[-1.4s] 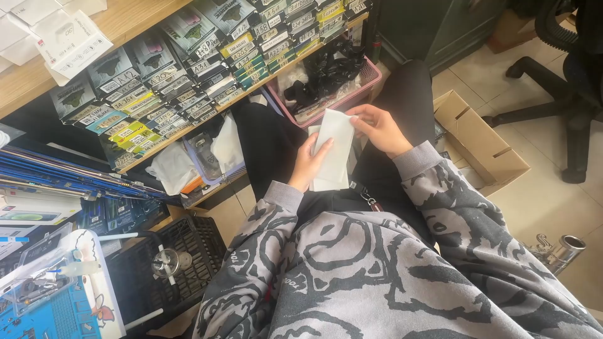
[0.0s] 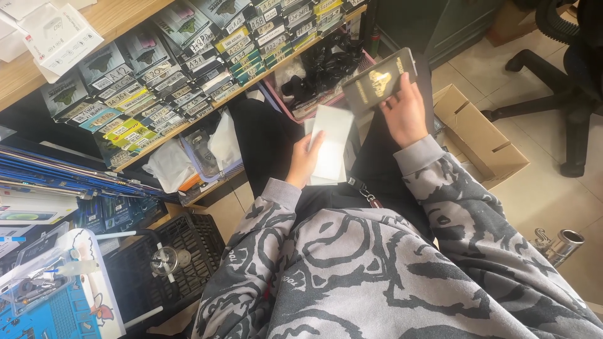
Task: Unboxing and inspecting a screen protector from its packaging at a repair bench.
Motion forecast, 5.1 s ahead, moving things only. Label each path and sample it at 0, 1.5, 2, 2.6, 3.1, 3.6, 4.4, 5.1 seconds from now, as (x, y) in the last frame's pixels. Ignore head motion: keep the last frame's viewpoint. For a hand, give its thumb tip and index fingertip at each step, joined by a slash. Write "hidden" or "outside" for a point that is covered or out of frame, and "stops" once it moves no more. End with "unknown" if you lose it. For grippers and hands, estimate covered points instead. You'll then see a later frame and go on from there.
black screen protector with gold logo: (380, 82) (348, 114) (347, 112) (345, 111) (346, 112) (337, 106) (343, 109) (334, 104)
white paper sleeve: (330, 143) (328, 157) (329, 160) (328, 158) (328, 158) stops
stack of white sleeves: (313, 132) (334, 182) (334, 183) (334, 183) (334, 182) (330, 179) stops
right hand: (405, 74)/(396, 73) (362, 96)/(360, 72) (332, 141)/(319, 131) (342, 117)/(337, 90) (351, 105)/(343, 90) (334, 135)/(321, 125) (360, 99)/(365, 74) (340, 133)/(329, 137)

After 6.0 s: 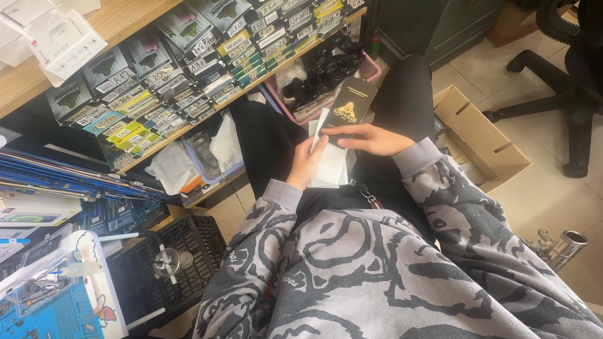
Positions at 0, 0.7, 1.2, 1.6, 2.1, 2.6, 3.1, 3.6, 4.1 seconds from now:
black screen protector with gold logo: (347, 111) (347, 112) (347, 114) (337, 108) (343, 111) (333, 107) (346, 112) (344, 110) (350, 116)
right hand: (334, 141)/(321, 132) (335, 144)/(322, 124) (355, 103)/(360, 73) (334, 143)/(321, 131) (359, 103)/(360, 77) (333, 147)/(318, 140) (354, 106)/(361, 75) (336, 141)/(323, 132) (355, 106)/(356, 78)

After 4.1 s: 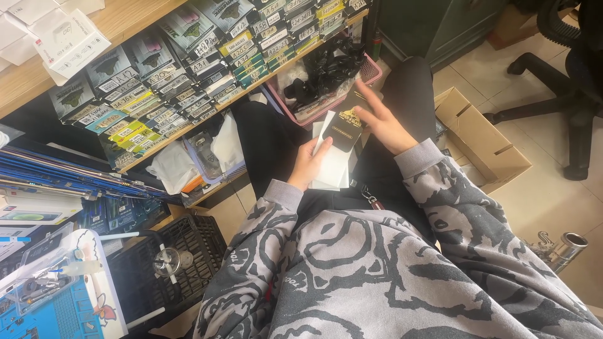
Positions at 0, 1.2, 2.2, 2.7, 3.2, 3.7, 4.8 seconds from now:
black screen protector with gold logo: (351, 117) (348, 110) (353, 99) (346, 111) (341, 114) hidden hidden
white paper sleeve: (332, 161) (334, 158) (332, 159) (334, 160) (332, 161) (329, 159) (473, 160)
stack of white sleeves: (334, 186) (332, 185) (312, 129) (315, 129) (313, 129) (318, 122) (333, 153)
left hand: (335, 136)/(339, 145) (333, 132)/(335, 138) (326, 132)/(326, 132) (328, 134)/(331, 133) (325, 134)/(328, 130) (321, 134)/(326, 130) (322, 132)/(341, 136)
right hand: (357, 107)/(358, 79) (358, 108)/(355, 102) (360, 102)/(360, 91) (360, 110)/(365, 81) (350, 120)/(347, 103) (343, 136)/(336, 125) (473, 162)/(477, 159)

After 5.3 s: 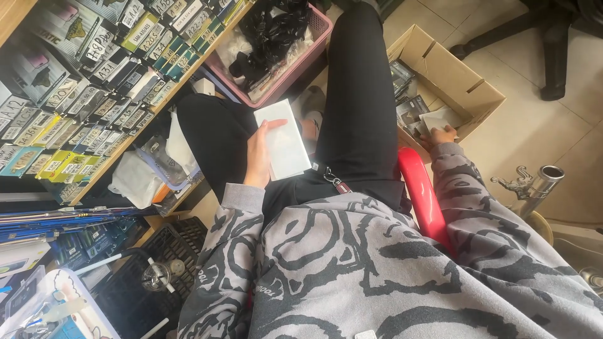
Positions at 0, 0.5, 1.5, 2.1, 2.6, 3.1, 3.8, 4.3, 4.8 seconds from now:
stack of white sleeves: (284, 140) (280, 140) (276, 136) (281, 141) (278, 140) (277, 138) (277, 151) stops
black screen protector with gold logo: hidden hidden hidden hidden (283, 81) (300, 68) (270, 94) (280, 97) (272, 96)
left hand: (262, 121)/(287, 119) (264, 121)/(283, 117) (262, 127)/(250, 107) (276, 130)/(282, 126) (268, 127)/(274, 123) (262, 120)/(268, 117) (262, 123)/(274, 123) (265, 125)/(278, 124) (260, 124)/(273, 122)
right hand: (433, 128)/(447, 127) (416, 120)/(430, 116) (280, 91)/(276, 84) (282, 91)/(282, 99) (281, 79)/(283, 82) (309, 58)/(309, 62) (271, 106)/(256, 85) (281, 85)/(272, 56) (264, 134)/(252, 125)

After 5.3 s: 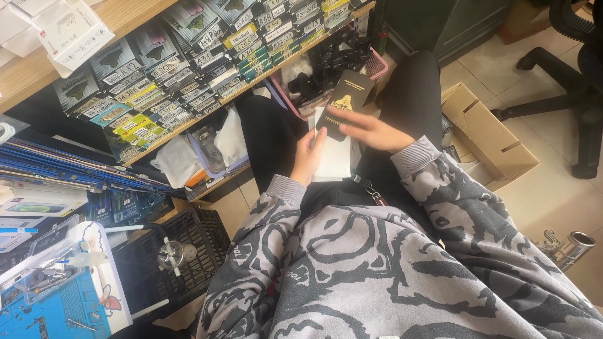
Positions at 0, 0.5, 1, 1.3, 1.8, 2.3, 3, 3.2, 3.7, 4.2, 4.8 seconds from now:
right hand: (336, 126)/(327, 110) (337, 129)/(327, 131) (346, 108)/(343, 82) (337, 126)/(325, 121) (349, 106)/(348, 78) (344, 112)/(333, 104) (332, 132)/(319, 124) (334, 139)/(322, 133) (355, 100)/(349, 86) (336, 125)/(325, 111) (339, 123)/(329, 124)

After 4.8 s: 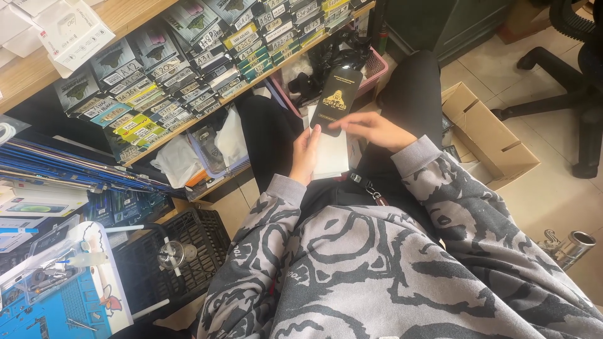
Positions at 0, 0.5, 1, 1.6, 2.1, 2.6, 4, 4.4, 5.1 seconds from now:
black screen protector with gold logo: (335, 101) (347, 107) (349, 107) (348, 108) (350, 109) (343, 105) (347, 108) (349, 108) (344, 104)
right hand: (340, 122)/(329, 124) (347, 110)/(347, 80) (341, 120)/(329, 108) (336, 138)/(323, 122) (355, 100)/(364, 67) (341, 125)/(329, 115) (355, 100)/(362, 69) (335, 142)/(321, 126) (353, 104)/(352, 97)

